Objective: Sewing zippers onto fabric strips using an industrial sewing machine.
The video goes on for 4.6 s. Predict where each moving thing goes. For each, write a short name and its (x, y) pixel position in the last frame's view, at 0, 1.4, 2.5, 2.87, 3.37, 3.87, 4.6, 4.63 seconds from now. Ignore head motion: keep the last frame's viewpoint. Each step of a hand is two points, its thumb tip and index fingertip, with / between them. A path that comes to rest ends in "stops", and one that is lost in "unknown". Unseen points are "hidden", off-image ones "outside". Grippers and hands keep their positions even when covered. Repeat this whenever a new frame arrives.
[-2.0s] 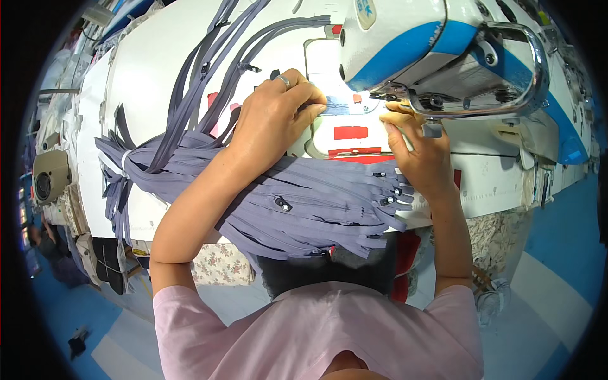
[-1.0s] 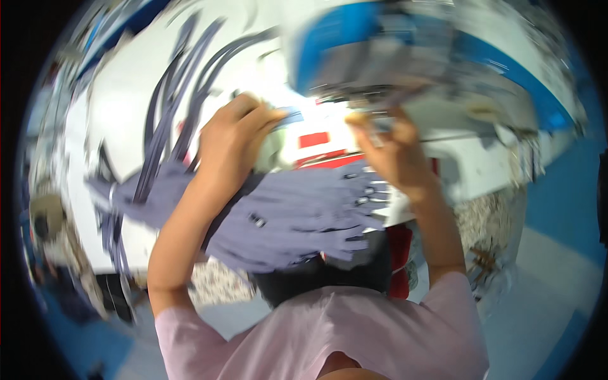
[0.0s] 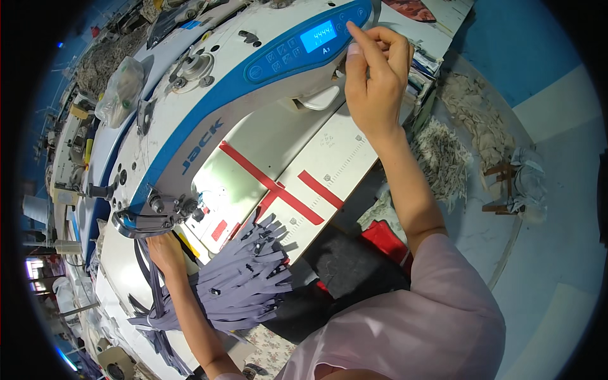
right hand: (352, 52)/(348, 32) (365, 47)/(337, 18) (369, 49)/(337, 19) (364, 57)/(333, 29) (364, 50)/(335, 19) (365, 54)/(336, 29) (365, 48)/(336, 20) (365, 48)/(336, 20)

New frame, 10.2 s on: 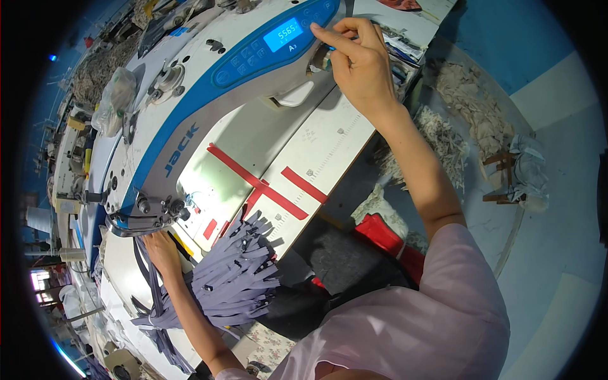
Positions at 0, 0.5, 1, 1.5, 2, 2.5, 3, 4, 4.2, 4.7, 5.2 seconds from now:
left hand: (158, 228)/(155, 228) (158, 229)/(154, 227) (158, 228)/(154, 224) (158, 224)/(152, 213) stops
right hand: (340, 48)/(309, 29) (348, 37)/(321, 14) (347, 32)/(329, 6) (336, 71)/(324, 51) (336, 50)/(315, 23) (335, 51)/(313, 19) (336, 52)/(313, 22) (332, 53)/(303, 25) (329, 58)/(304, 29) (342, 52)/(313, 24) (334, 57)/(310, 29)

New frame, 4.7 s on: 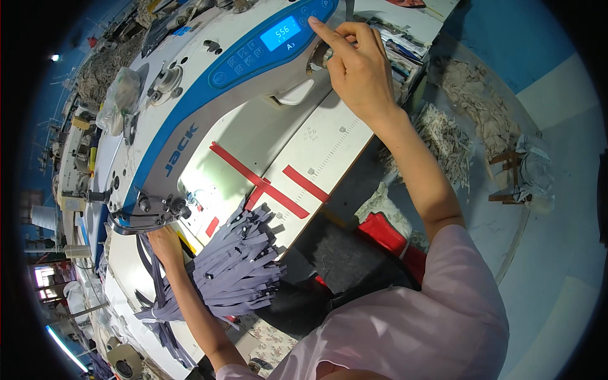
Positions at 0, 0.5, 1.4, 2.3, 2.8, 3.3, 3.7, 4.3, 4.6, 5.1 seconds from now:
gray-purple zipper: hidden hidden hidden hidden hidden hidden (208, 247) (192, 266) stops
left hand: (161, 222)/(155, 212) (161, 221)/(154, 212) (161, 222)/(155, 212) (161, 221)/(158, 219) (162, 222)/(157, 213) (197, 240)/(193, 230) (227, 242)/(219, 234) (223, 232)/(217, 228) (216, 248)/(210, 248) (220, 246)/(220, 247)
right hand: (342, 51)/(311, 23) (334, 55)/(308, 28) (342, 52)/(307, 25) (338, 52)/(314, 26) (358, 37)/(330, 5) (312, 159)/(295, 148) (253, 216)/(243, 207) (225, 215)/(223, 212) (220, 225)/(218, 221) (219, 238)/(211, 235)

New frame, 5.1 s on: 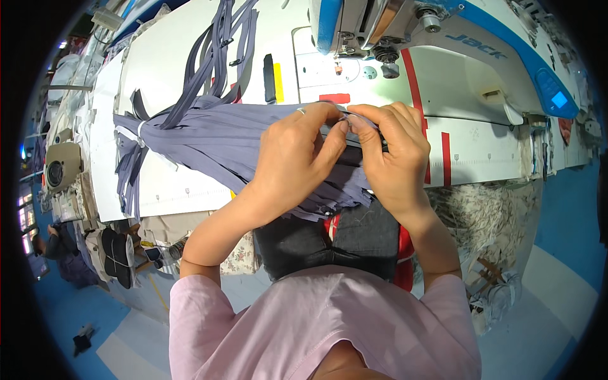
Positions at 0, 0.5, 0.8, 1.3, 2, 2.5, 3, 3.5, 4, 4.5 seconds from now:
gray-purple zipper: (277, 109) (287, 95) (271, 94) (259, 86) (258, 84) (255, 80) (257, 75) (256, 72) (257, 70) (254, 74)
left hand: (344, 129)/(334, 128) (290, 101)/(280, 102) (342, 88)/(334, 73) (320, 80)/(324, 74) (319, 85)/(325, 79) (313, 76)/(312, 67) (331, 84)/(326, 77) (324, 77)/(312, 74) (325, 75)/(313, 68) (317, 79)/(307, 72)
right hand: (356, 122)/(357, 112) (367, 112)/(369, 102) (367, 87)/(360, 87) (353, 87)/(362, 82) (359, 85)/(368, 80) (352, 95)/(352, 83) (354, 87)/(361, 79) (358, 86)/(357, 72) (360, 90)/(361, 76) (364, 98)/(364, 90)

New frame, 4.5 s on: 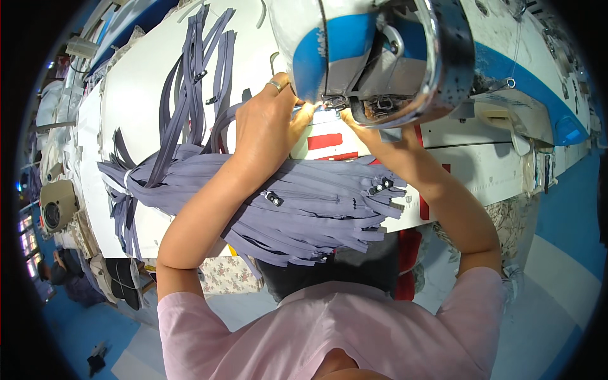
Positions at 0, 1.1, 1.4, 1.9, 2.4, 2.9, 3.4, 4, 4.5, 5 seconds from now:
gray-purple zipper: (235, 110) (238, 108) (237, 108) (239, 106) (238, 106) (238, 109) (238, 108) (238, 108) (188, 92) (208, 103)
gray-purple zipper: hidden hidden hidden hidden hidden hidden hidden hidden (273, 162) (256, 160)
left hand: (305, 111)/(293, 103) (303, 109)/(298, 95) (307, 110)/(297, 101) (305, 110)/(297, 95) (304, 111)/(293, 98) (306, 109)/(294, 92) (307, 107)/(294, 93) (311, 109)/(293, 106) (216, 80)/(214, 71) (335, 186)/(338, 171)
right hand: (358, 124)/(358, 115) (359, 117)/(362, 116) (360, 117)/(364, 116) (357, 114)/(359, 110) (359, 118)/(362, 118) (361, 115)/(362, 114) (359, 114)/(359, 106) (361, 115)/(362, 107) (368, 176)/(369, 159) (362, 192)/(364, 172)

